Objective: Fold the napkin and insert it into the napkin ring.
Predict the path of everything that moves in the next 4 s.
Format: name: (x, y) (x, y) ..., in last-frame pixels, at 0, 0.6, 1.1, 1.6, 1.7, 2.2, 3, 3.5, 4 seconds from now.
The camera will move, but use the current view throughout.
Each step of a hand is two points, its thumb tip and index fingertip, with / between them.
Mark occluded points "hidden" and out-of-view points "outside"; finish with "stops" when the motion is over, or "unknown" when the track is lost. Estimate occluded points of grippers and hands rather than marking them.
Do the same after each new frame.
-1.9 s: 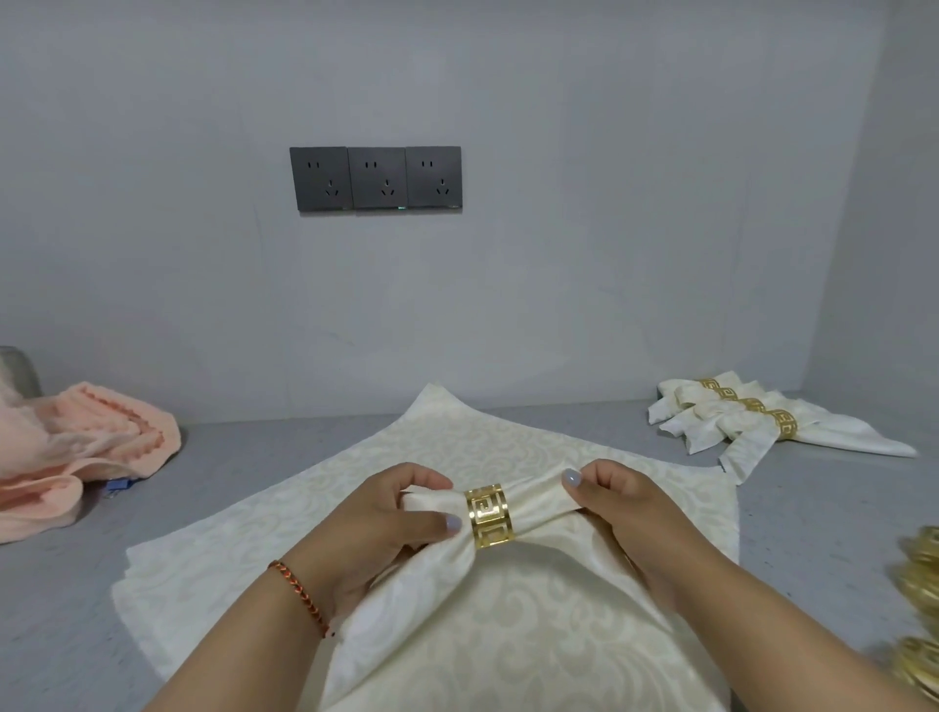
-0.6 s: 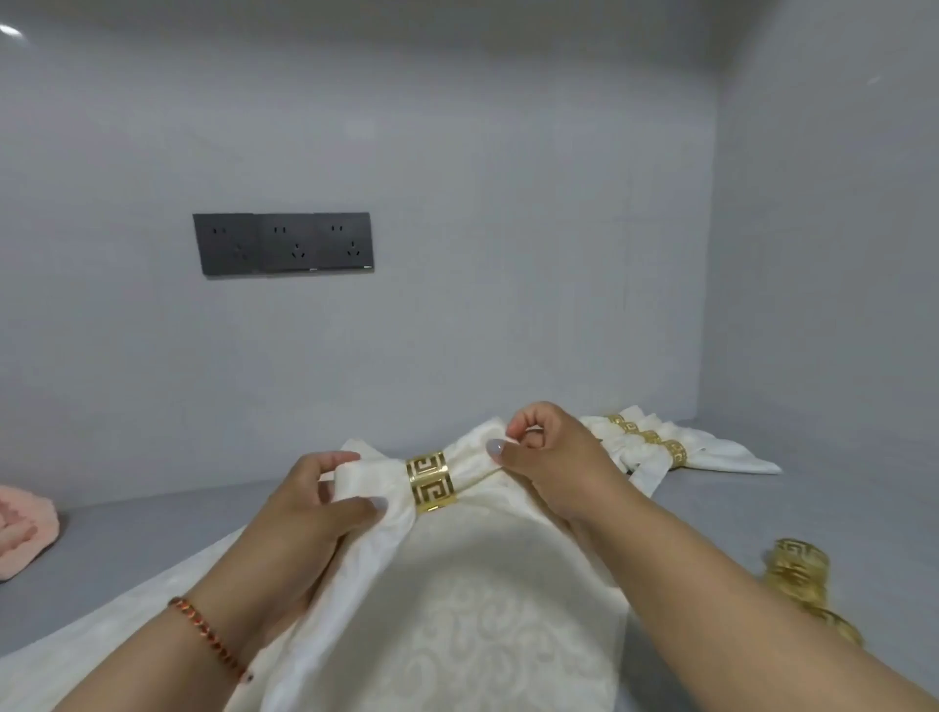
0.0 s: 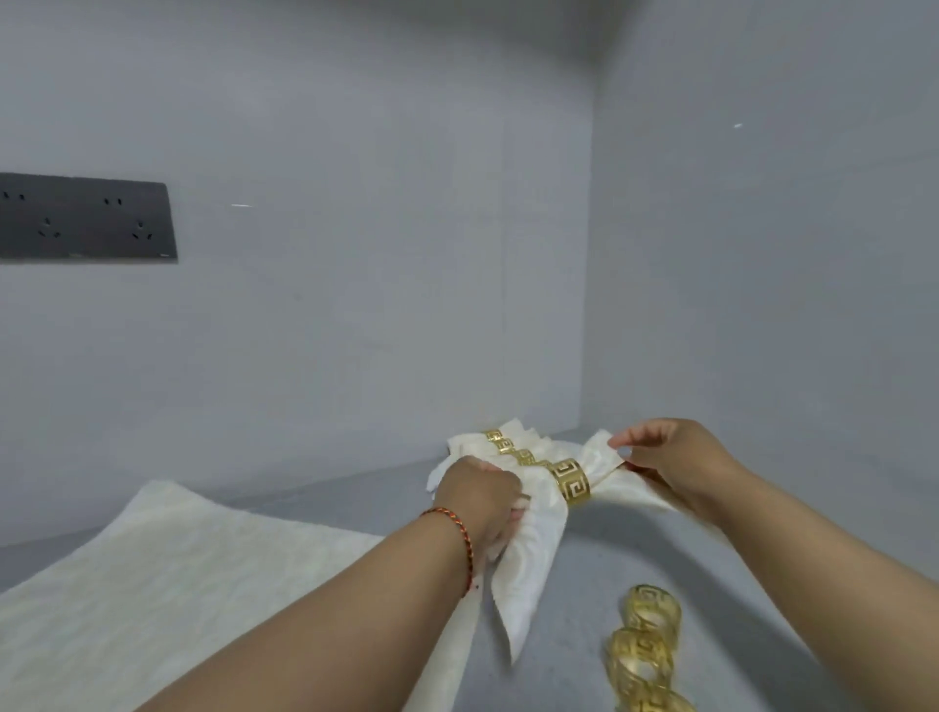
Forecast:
cream napkin bow with gold ring: (565, 484) (555, 488) (551, 484) (543, 523) stops
cream patterned napkin: (205, 609) (205, 609) (205, 609) (205, 609) (205, 609) (205, 609) (223, 660) (226, 665) outside
left hand: (510, 491)/(511, 484) (512, 487)/(511, 487) (480, 468)/(470, 460) outside outside outside outside outside unknown
right hand: (622, 457)/(612, 452) (604, 467)/(587, 471) (578, 451)/(551, 447) outside outside unknown

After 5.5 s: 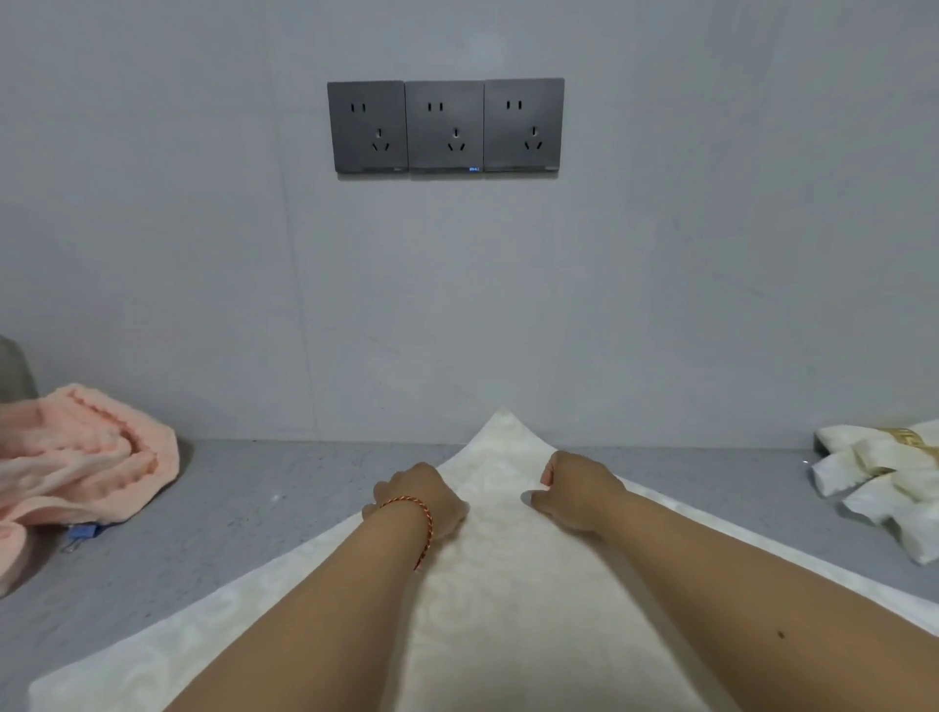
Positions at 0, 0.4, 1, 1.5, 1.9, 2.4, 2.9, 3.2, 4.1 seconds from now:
cream patterned napkin: (506, 609) (510, 603) (512, 608) (517, 629) (513, 628) (516, 636) (514, 639) (517, 646) (516, 662)
left hand: (461, 502)/(435, 503) (466, 502)/(465, 497) (493, 510)/(476, 506) (472, 513)/(485, 517) (467, 508)/(484, 514) (466, 525)/(481, 538) (492, 539)/(480, 522) (477, 549)/(474, 538) (485, 568)/(468, 547)
right hand: (523, 490)/(548, 485) (542, 492)/(522, 481) (517, 512)/(516, 497) (525, 514)/(541, 508) (522, 505)/(528, 503) (550, 506)/(543, 528) (535, 537)/(538, 523) (550, 533)/(546, 524) (546, 558)/(535, 530)

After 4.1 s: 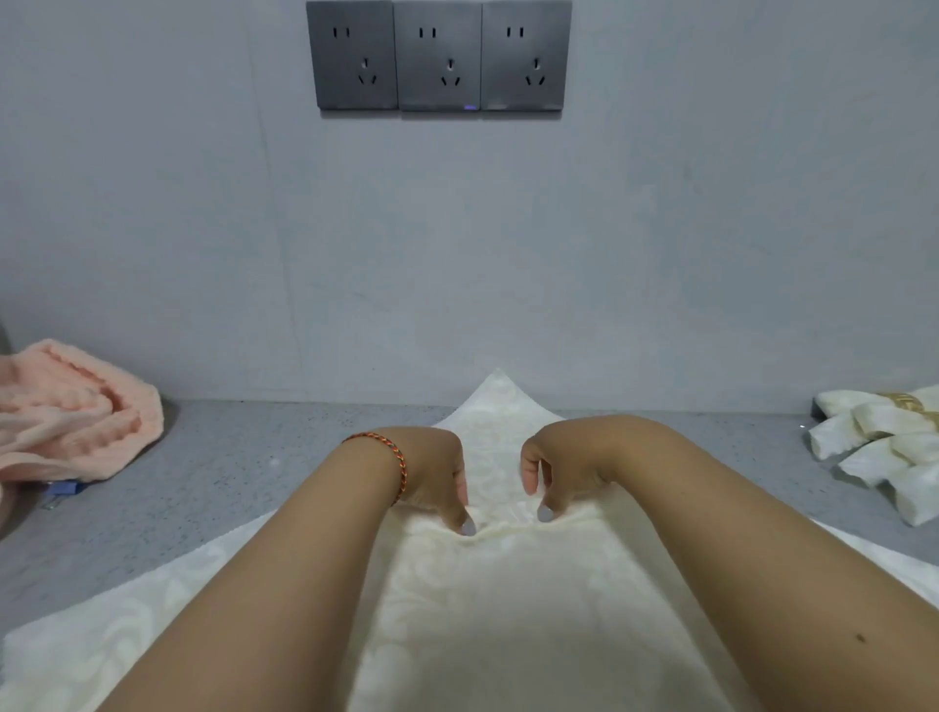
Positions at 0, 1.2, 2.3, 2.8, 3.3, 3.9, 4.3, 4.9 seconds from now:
cream patterned napkin: (506, 617) (520, 675) (529, 691) outside outside outside outside outside
left hand: (476, 526)/(459, 506) (481, 555)/(463, 534) (472, 598)/(464, 587) (456, 605)/(460, 616) (476, 652)/(462, 617) (430, 682)/(469, 682) (435, 696)/(449, 679) outside
right hand: (537, 517)/(528, 490) (564, 562)/(567, 531) (577, 599)/(572, 553) (645, 583)/(629, 610) (594, 636)/(596, 604) (670, 651)/(642, 688) (641, 705)/(634, 675) outside

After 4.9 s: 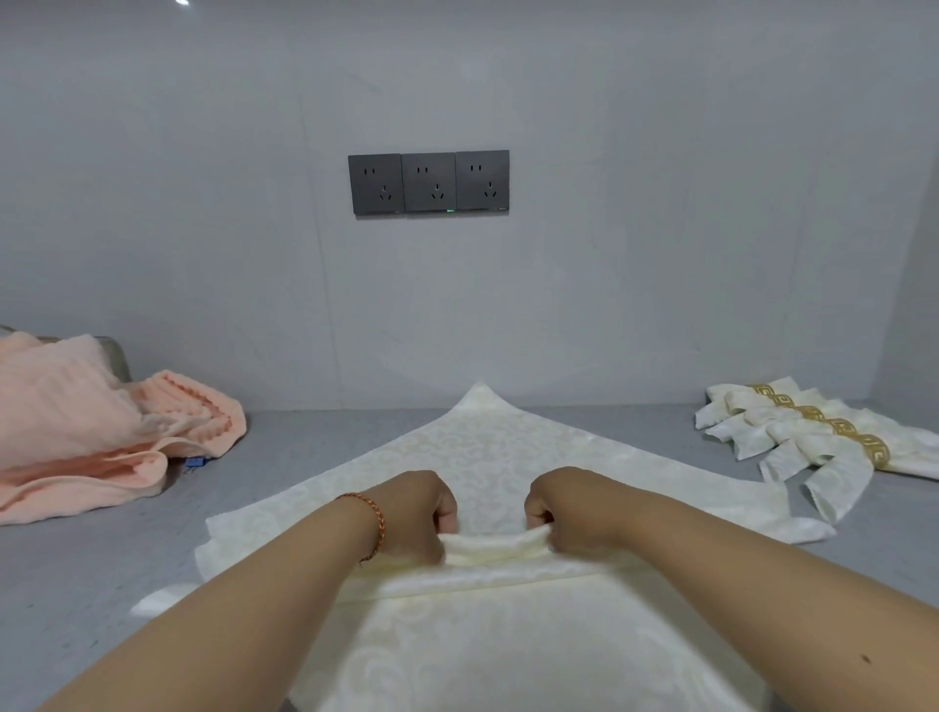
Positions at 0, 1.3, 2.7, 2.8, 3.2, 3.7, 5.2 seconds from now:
cream patterned napkin: (496, 561) (439, 591) (440, 587) (443, 592) (508, 571) (538, 565) (565, 583)
left hand: (433, 550)/(438, 544) (382, 568)/(383, 586) (366, 601)/(388, 590) (389, 593)/(391, 584) (477, 538)/(463, 534) (502, 535)/(490, 548) (519, 652)/(527, 614)
right hand: (564, 533)/(552, 537) (464, 583)/(450, 588) (421, 543)/(392, 573) (423, 538)/(399, 584) (461, 561)/(457, 558) (521, 536)/(546, 545) (553, 504)/(583, 525)

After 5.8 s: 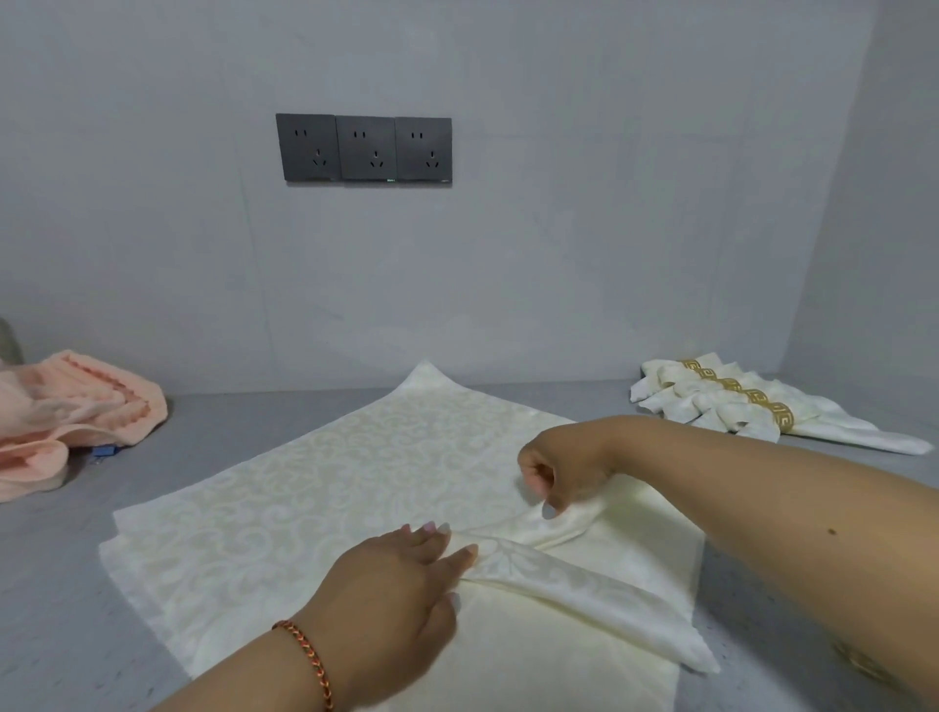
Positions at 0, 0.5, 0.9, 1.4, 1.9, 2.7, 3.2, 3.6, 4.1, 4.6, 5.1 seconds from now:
cream patterned napkin: (509, 555) (519, 563) (487, 554) (479, 564) (472, 565) (499, 559) (541, 571) (575, 583) (477, 537) (463, 562) (456, 556)
gold napkin ring: hidden (874, 633) (874, 633) (874, 633) (874, 633) (874, 633) (874, 633) (864, 637) (744, 564) (676, 566) (689, 585)
left hand: (448, 626)/(475, 597) (439, 569)/(486, 526) (458, 535)/(453, 561) (470, 554)/(448, 533) (473, 562)/(465, 536) (490, 547)/(503, 538) (526, 556)/(567, 544) (557, 574)/(599, 557) (453, 545)/(496, 520) (423, 569)/(467, 544) (417, 554)/(461, 531)
right hand: (542, 512)/(543, 493) (574, 508)/(543, 521) (505, 515)/(515, 514) (483, 532)/(503, 524) (474, 540)/(485, 533) (520, 556)/(504, 505) (654, 513)/(645, 480) (910, 685)/(815, 590) (769, 618)/(740, 553) (698, 615)/(678, 558) (718, 641)/(681, 569)

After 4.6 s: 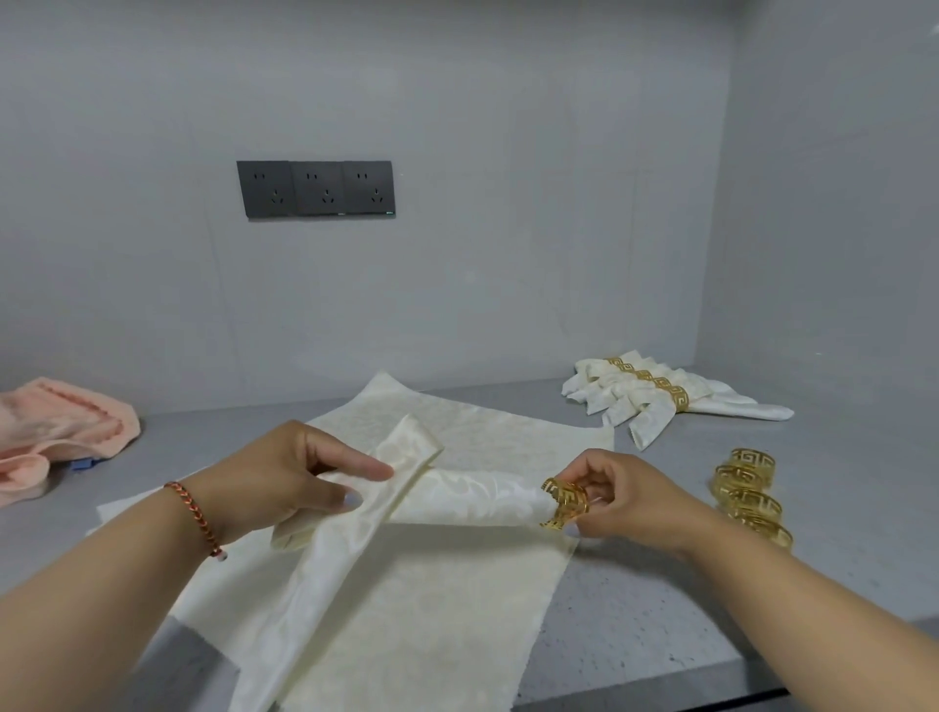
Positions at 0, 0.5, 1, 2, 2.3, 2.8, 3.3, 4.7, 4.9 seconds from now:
cream patterned napkin: (384, 496) (378, 491) (393, 509) (420, 523) (432, 527) (426, 542) (428, 529) (427, 516) (429, 503)
gold napkin ring: (563, 504) (564, 512) (549, 515) (489, 508) (496, 503) (475, 520) (469, 500) (463, 492) (445, 488)
left hand: (355, 504)/(386, 480) (350, 493)/(381, 471) (362, 512)/(397, 485) (399, 538)/(453, 487) (395, 542)/(468, 509) (386, 549)/(474, 528) (410, 528)/(462, 506) (490, 481)/(463, 500) (471, 478)/(448, 494)
right hand: (572, 532)/(559, 493) (571, 538)/(558, 499) (547, 543)/(529, 493) (488, 522)/(493, 490) (496, 515)/(495, 482) (481, 537)/(466, 487) (470, 530)/(463, 458) (472, 467)/(487, 490) (492, 452)/(509, 481)

